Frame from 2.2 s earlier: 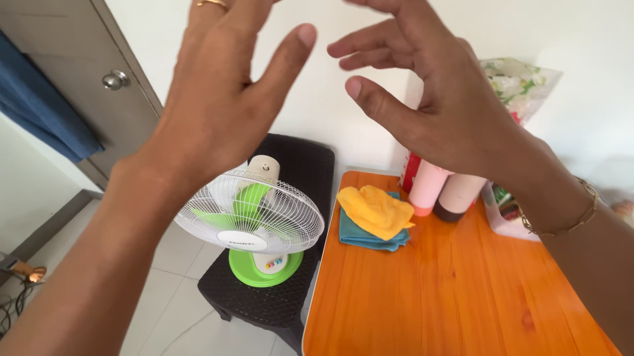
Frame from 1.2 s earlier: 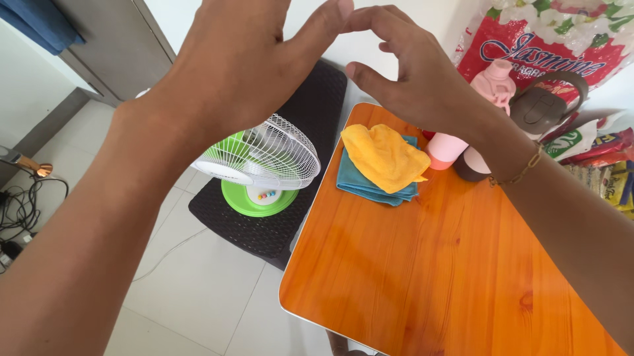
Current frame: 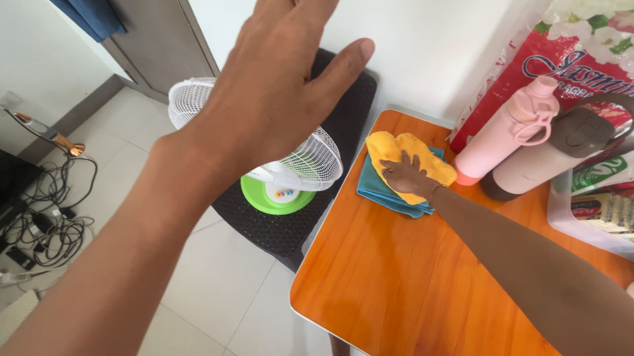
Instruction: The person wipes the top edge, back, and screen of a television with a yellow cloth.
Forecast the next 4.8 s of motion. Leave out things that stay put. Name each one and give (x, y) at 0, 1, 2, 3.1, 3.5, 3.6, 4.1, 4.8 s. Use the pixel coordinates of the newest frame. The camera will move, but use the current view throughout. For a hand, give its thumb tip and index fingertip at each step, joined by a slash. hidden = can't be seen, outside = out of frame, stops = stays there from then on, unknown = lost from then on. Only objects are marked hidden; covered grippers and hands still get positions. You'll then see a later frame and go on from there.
right hand: (383, 172)/(380, 162) outside/(209, 25) unknown

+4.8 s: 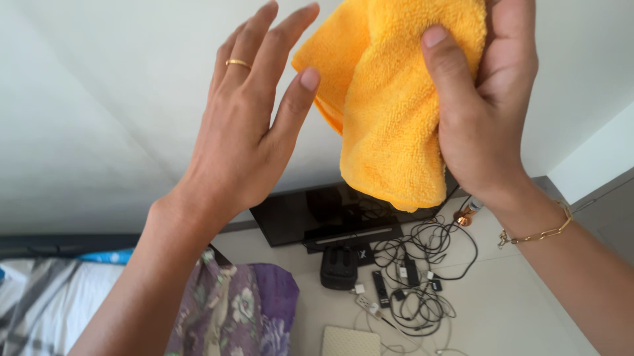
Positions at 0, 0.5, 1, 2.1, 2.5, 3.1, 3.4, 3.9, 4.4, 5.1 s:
yellow cloth: (388, 104) (301, 80) (321, 64) (313, 127) (273, 162) (279, 174) (281, 174) (284, 174) (294, 170) (289, 174)
left hand: (310, 77)/(307, 9) (249, 63)/(249, 16) (274, 59)/(276, 18) (288, 117)/(284, 97) (257, 164)/(252, 139) (263, 177)/(256, 164) (260, 179)/(260, 167) (265, 176)/(256, 157) (268, 184)/(260, 164) (262, 192)/(252, 166)
right hand: (434, 36)/outside (326, 37)/(331, 16) (343, 33)/(350, 8) (318, 116)/(318, 92) (279, 159)/(273, 136) (265, 174)/(259, 159) (269, 174)/(261, 161) (279, 175)/(268, 161) (300, 171)/(284, 158) (288, 178)/(273, 163)

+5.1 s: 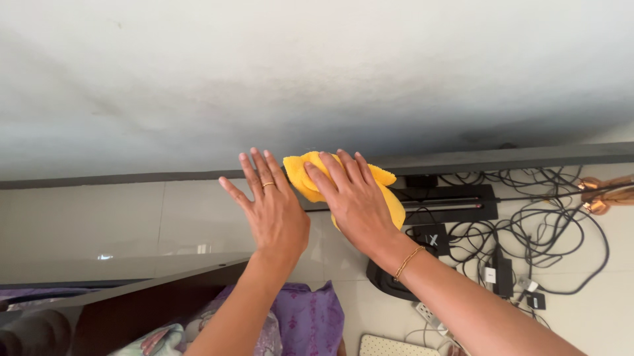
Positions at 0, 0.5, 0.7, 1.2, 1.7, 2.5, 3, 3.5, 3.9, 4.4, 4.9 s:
yellow cloth: (342, 186) (413, 181) (436, 183) (403, 186) (446, 177) (470, 194) (521, 189) (555, 188) (513, 199) (572, 197) (593, 203)
left hand: (283, 205)/(264, 155) (275, 213)/(252, 158) (278, 215)/(253, 158) (358, 207)/(341, 146) (350, 212)/(334, 147) (375, 218)/(368, 151) (367, 211)/(365, 152) (366, 212)/(362, 152) (416, 213)/(420, 147) (418, 217)/(423, 158) (422, 226)/(415, 163)
right hand: (338, 191)/(311, 161) (422, 184)/(391, 155) (449, 187)/(416, 155) (406, 191)/(376, 156) (454, 195)/(414, 154) (443, 194)/(417, 154) (493, 190)/(464, 147) (537, 186)/(507, 143) (497, 197)/(475, 151) (545, 193)/(526, 147) (571, 197)/(553, 146)

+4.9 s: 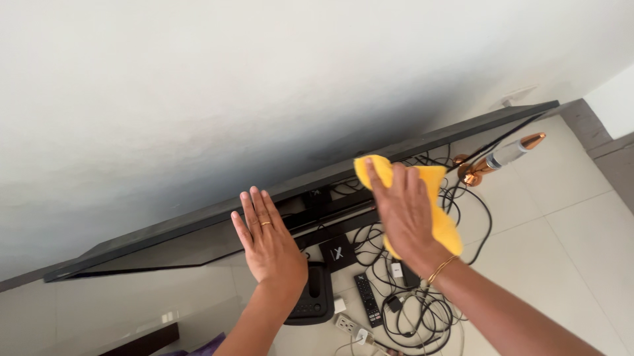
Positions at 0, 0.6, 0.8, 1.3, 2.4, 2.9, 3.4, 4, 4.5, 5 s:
yellow cloth: (411, 198) (390, 194) (403, 190) (450, 175) (497, 167) (493, 158) (512, 151) (518, 149) (520, 143) (547, 134)
left hand: (283, 251)/(261, 194) (321, 228)/(308, 175) (321, 224)/(309, 173) (316, 226)/(310, 167) (398, 193)/(393, 142) (432, 190)/(424, 139) (443, 194)/(422, 134) (438, 188)/(420, 124) (452, 186)/(434, 125) (477, 178)/(456, 123)
right hand: (400, 195)/(367, 157) (375, 200)/(345, 162) (393, 195)/(361, 157) (442, 173)/(412, 136) (484, 159)/(463, 124) (480, 155)/(460, 124) (497, 143)/(474, 115) (510, 141)/(491, 106) (504, 141)/(489, 107) (520, 143)/(499, 107)

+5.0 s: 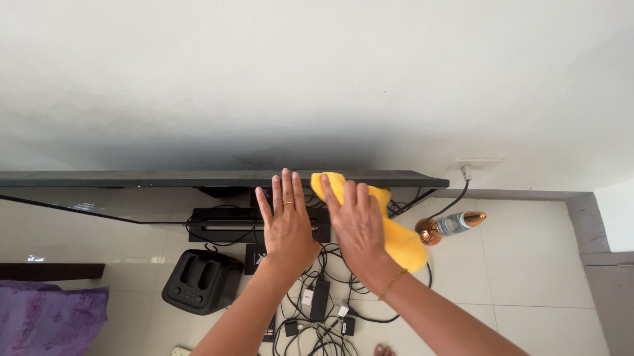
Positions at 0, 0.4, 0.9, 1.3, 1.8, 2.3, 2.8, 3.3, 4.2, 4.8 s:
yellow cloth: (371, 216) (392, 215) (391, 210) (424, 216) (421, 219) (446, 216) (467, 221) (482, 222) (477, 193) (448, 199)
left hand: (306, 236)/(291, 177) (312, 240)/(294, 176) (318, 247)/(306, 185) (320, 239)/(309, 186) (340, 237)/(338, 176) (354, 230)/(357, 176) (353, 230)/(354, 178) (349, 232)/(351, 178) (349, 235)/(350, 181) (381, 228)/(360, 172)
right hand: (350, 215)/(326, 173) (371, 209)/(347, 170) (372, 215)/(342, 175) (409, 218)/(377, 179) (403, 216)/(380, 176) (427, 219)/(402, 177) (450, 218)/(422, 179) (466, 219)/(433, 180) (493, 186)/(458, 148) (479, 182)/(474, 144)

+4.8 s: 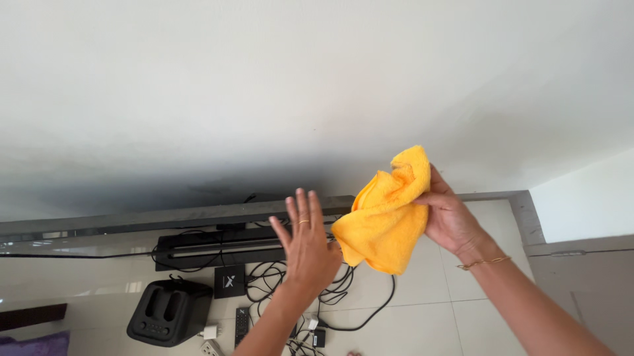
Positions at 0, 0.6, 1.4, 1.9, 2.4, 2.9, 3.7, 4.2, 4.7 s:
yellow cloth: (386, 213) (377, 205) (378, 197) (401, 213) (467, 212) (464, 177) (408, 183) (423, 196) (388, 211)
left hand: (331, 244)/(307, 192) (367, 223)/(352, 207) (406, 229)/(396, 206) (470, 215)/(458, 210) (414, 161)/(410, 173) (398, 147)/(393, 159) (434, 173)/(406, 161) (371, 211)/(374, 211) (363, 231)/(363, 241)
right hand: (411, 196)/(406, 161) (398, 183)/(383, 172) (407, 179)/(379, 173) (435, 201)/(413, 191) (519, 156)/(449, 153) (502, 146)/(462, 143) (439, 148)/(413, 156) (422, 175)/(413, 170) (370, 216)/(372, 204)

